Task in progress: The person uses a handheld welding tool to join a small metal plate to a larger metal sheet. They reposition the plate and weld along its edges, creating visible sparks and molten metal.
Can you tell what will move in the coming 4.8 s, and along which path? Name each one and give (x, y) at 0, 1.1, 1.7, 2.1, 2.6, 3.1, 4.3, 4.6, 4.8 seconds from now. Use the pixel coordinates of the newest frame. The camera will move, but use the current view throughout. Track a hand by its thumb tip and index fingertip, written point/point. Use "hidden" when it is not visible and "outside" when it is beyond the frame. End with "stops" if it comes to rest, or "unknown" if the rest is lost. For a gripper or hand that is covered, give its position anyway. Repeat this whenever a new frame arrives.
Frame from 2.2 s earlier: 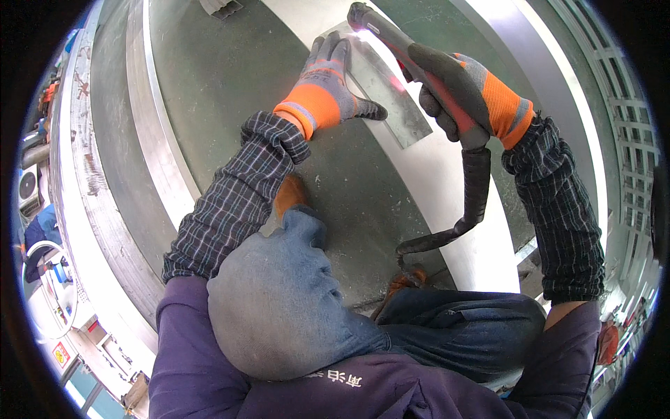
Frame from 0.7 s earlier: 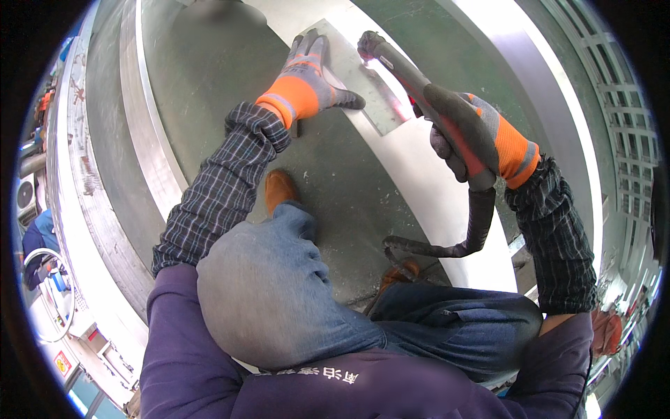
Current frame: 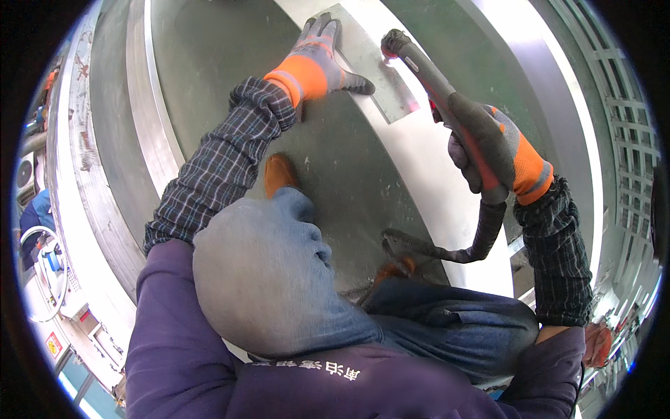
red and black handheld torch: (445, 100) (466, 133) (473, 149) (476, 152) (528, 136) (535, 140) (289, 91) (234, 96) (244, 91)
small rectangular metal plate: (368, 65) (372, 65) (371, 62) (369, 61) (364, 67) (348, 84) hidden hidden hidden
long metal beam with cut-outs: (403, 126) (403, 126) (403, 126) (403, 126) (403, 126) (403, 126) (403, 126) (400, 111) (411, 103)
left hand: (366, 86)/(329, 19) (366, 86)/(330, 21) (364, 85)/(329, 20) (366, 85)/(328, 18) (364, 101)/(387, 56) (347, 96)/(335, 69) (315, 123)/(326, 102) (262, 114)/(265, 99) (268, 107)/(268, 93)
right hand: (465, 109)/(447, 121) (486, 162)/(460, 155) (493, 178)/(471, 173) (502, 171)/(476, 174) (524, 168)/(510, 163) (529, 164)/(515, 162) (424, 113)/(435, 78) (464, 176)/(463, 176) (476, 180)/(496, 166)

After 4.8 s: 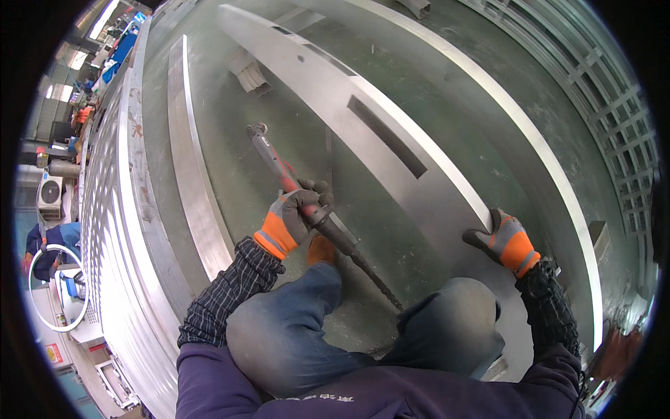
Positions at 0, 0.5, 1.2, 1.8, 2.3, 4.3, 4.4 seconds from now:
red and black handheld torch: (293, 184) (296, 181) (279, 192) (306, 164) (327, 149) (388, 139) (386, 138)
long metal beam with cut-outs: (414, 186) (409, 182) (390, 194) (371, 173) (406, 176) (375, 166) (375, 166)
left hand: (311, 197)/(310, 186) (314, 189)/(314, 177) (303, 203)/(301, 194) (326, 167)/(323, 167) (351, 157)/(349, 153) (386, 193)/(387, 170) (388, 195)/(389, 170)
right hand: (465, 238)/(485, 224) (459, 269)/(474, 229) (442, 219)/(465, 180) (429, 194)/(430, 196) (451, 172)/(456, 165) (384, 125)/(380, 148) (383, 124)/(380, 147)

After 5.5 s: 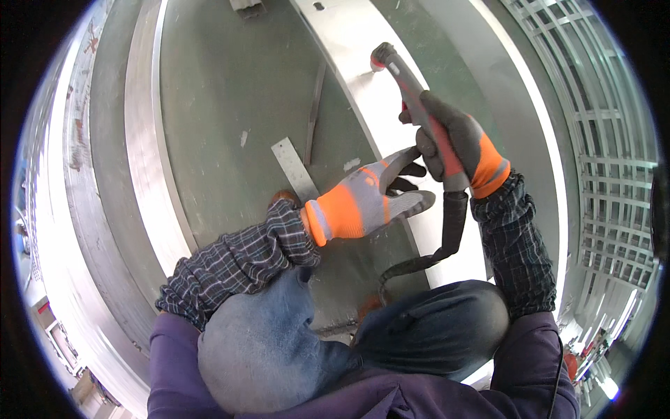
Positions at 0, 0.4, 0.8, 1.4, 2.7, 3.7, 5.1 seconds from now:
red and black handheld torch: (427, 113) (424, 118) (475, 127) (506, 158) (497, 153) (506, 161) (498, 161)
small rectangular metal plate: (298, 176) (298, 176) (298, 176) (291, 175) (353, 121) (400, 143) (412, 141)
left hand: (422, 196)/(417, 159) (397, 214)/(394, 210) (310, 175)/(285, 171) (298, 169)/(284, 166) (351, 102)/(332, 82) (384, 142)/(356, 125) (389, 203)/(399, 141)
right hand: (426, 98)/(406, 123) (423, 101)/(409, 127) (491, 118)/(456, 129) (525, 156)/(479, 156) (515, 158)/(476, 160) (527, 163)/(479, 161) (516, 159)/(477, 159)

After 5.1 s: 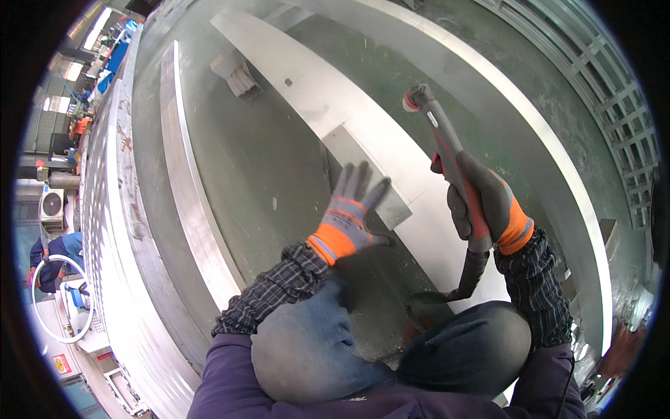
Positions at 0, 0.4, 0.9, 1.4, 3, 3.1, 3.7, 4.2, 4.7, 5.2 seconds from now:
red and black handheld torch: (455, 162) (454, 163) (454, 164) (444, 176) (392, 147) (392, 148) (393, 154) (401, 163) (409, 171) (416, 178)
left hand: (390, 231)/(382, 175) (393, 237)/(392, 187) (395, 235)/(389, 186) (395, 236)/(392, 186) stops
right hand: (466, 153)/(440, 168) (463, 154)/(439, 172) (461, 155)/(437, 176) (453, 160)/(428, 184) (378, 134)/(380, 152) (376, 136)/(380, 152) (375, 143)/(383, 158) (392, 155)/(392, 164) (407, 166)/(404, 173) (415, 171)/(411, 183)

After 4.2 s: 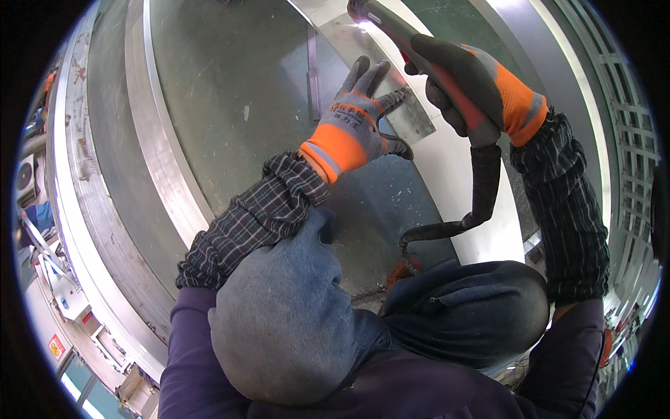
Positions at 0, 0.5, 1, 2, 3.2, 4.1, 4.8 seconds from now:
red and black handheld torch: (431, 65) (441, 77) (448, 88) (462, 112) (481, 150) (487, 165) (492, 184)
left hand: (407, 154)/(406, 94) (406, 150)/(406, 93) (403, 148)/(406, 92) (404, 148)/(400, 94) (398, 146)/(391, 92) (400, 148)/(394, 91) (396, 144)/(389, 86)
right hand: (428, 49)/(413, 66) (446, 68)/(427, 81) (456, 76)/(434, 94) (472, 108)/(449, 121) (500, 167)/(465, 155) (508, 198)/(475, 171) (519, 220)/(479, 191)

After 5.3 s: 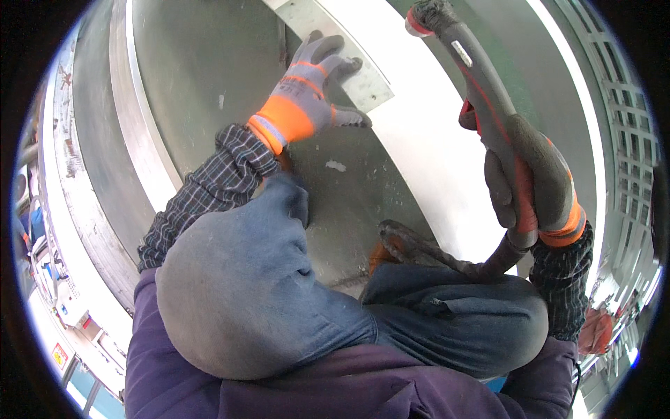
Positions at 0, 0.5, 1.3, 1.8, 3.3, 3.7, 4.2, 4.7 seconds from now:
red and black handheld torch: (496, 115) (488, 77) (510, 67) (506, 62) (514, 79) (361, 15) (343, 6) (345, 12)
small rectangular metal plate: (337, 50) (337, 54) (375, 35) (382, 31) (316, 18) (312, 4) (321, 9) (316, 9)
long metal beam with cut-outs: (406, 100) (405, 93) (444, 75) (391, 23) stops
left hand: (358, 118)/(353, 62) (358, 133)/(379, 92) (417, 57)/(406, 77) (397, 58)/(391, 66) (313, 23)/(311, 31) (299, 4)/(301, 3) stops
right hand: (526, 133)/(480, 147) (506, 70)/(463, 82) (535, 73)/(488, 72) (522, 63)/(482, 68) (534, 80)/(488, 77) outside/(354, 43) outside/(330, 15) outside/(329, 17)

